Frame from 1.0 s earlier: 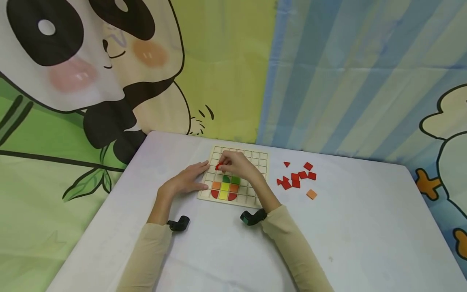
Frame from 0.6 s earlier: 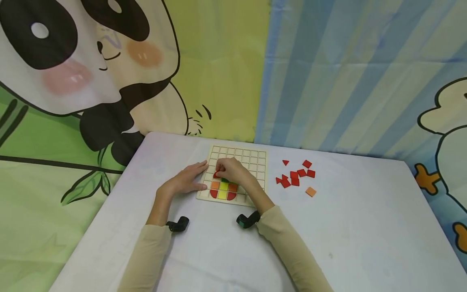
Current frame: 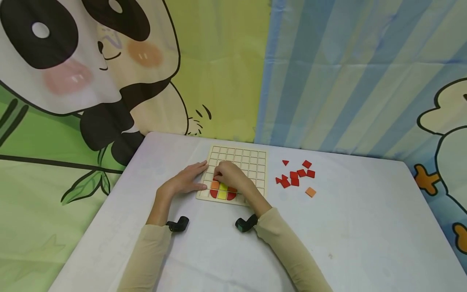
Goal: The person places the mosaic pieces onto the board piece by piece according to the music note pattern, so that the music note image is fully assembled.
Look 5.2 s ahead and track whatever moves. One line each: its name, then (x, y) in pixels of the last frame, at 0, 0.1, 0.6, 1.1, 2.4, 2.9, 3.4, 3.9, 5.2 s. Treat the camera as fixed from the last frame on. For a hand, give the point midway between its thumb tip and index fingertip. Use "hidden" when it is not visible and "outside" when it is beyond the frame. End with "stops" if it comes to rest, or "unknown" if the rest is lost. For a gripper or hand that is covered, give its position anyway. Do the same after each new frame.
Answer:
orange square mosaic piece: (311, 192) (311, 192) (311, 192) (311, 192) (311, 192) (311, 190) (311, 186) (263, 174) (235, 172)
right hand: (212, 180) (212, 180) (219, 165) (235, 159) (311, 195) (310, 193) (308, 190) (261, 178) (232, 174)

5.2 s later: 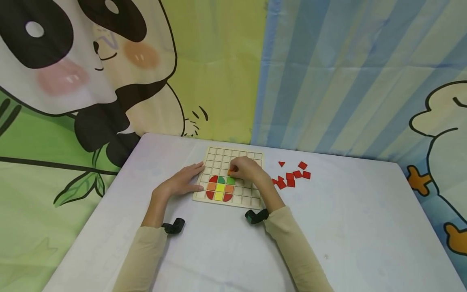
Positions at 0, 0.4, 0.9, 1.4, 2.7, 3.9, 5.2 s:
red square mosaic piece: (306, 175) (306, 175) (306, 175) (306, 175) (307, 174) (276, 158) (233, 166)
right hand: (228, 175) (228, 176) (259, 157) (308, 168) (305, 176) (272, 161) (228, 168)

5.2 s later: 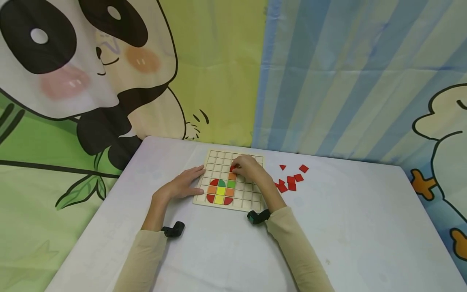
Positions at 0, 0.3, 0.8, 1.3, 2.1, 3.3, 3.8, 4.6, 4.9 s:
red square mosaic piece: (304, 169) (304, 169) (304, 169) (304, 169) (304, 169) (303, 166) (283, 153) (234, 161) (235, 163)

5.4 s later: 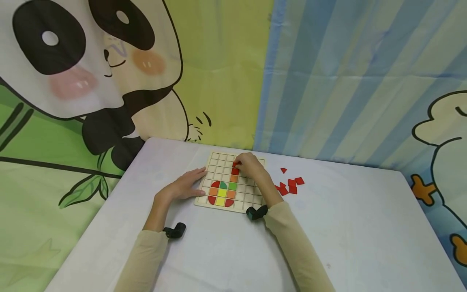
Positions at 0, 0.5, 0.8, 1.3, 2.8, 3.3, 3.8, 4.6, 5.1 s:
red square mosaic piece: (299, 181) (299, 181) (299, 181) (299, 181) (299, 180) (300, 175) (266, 161) (238, 158) (238, 158)
right hand: (232, 166) (233, 167) (235, 169) (232, 162) (296, 182) (296, 179) (262, 165) (234, 160) (235, 161)

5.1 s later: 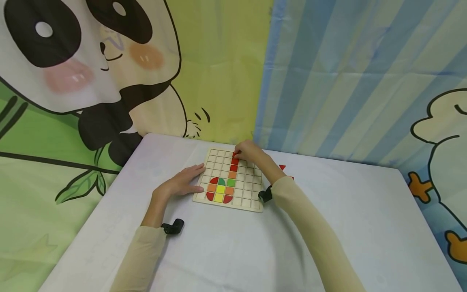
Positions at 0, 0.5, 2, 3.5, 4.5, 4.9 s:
red triangle mosaic piece: (282, 167) (282, 167) (283, 167) (258, 154) (243, 154) (243, 155)
right hand: (233, 158) (235, 158) (279, 169) (253, 157) (238, 158) (239, 157)

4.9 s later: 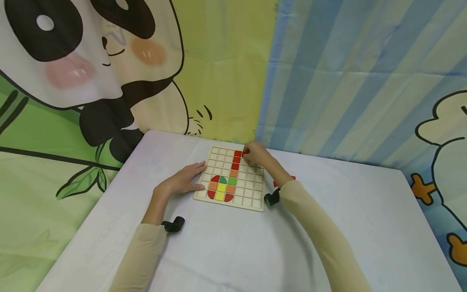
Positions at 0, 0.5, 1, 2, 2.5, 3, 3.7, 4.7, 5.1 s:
red square mosaic piece: (292, 179) (292, 179) (292, 179) (292, 179) (292, 179) (292, 179) (288, 171) (244, 160) (244, 161)
right hand: (241, 156) (242, 154) (269, 159) (282, 181) (290, 178) (291, 182) (284, 174) (241, 163) (242, 164)

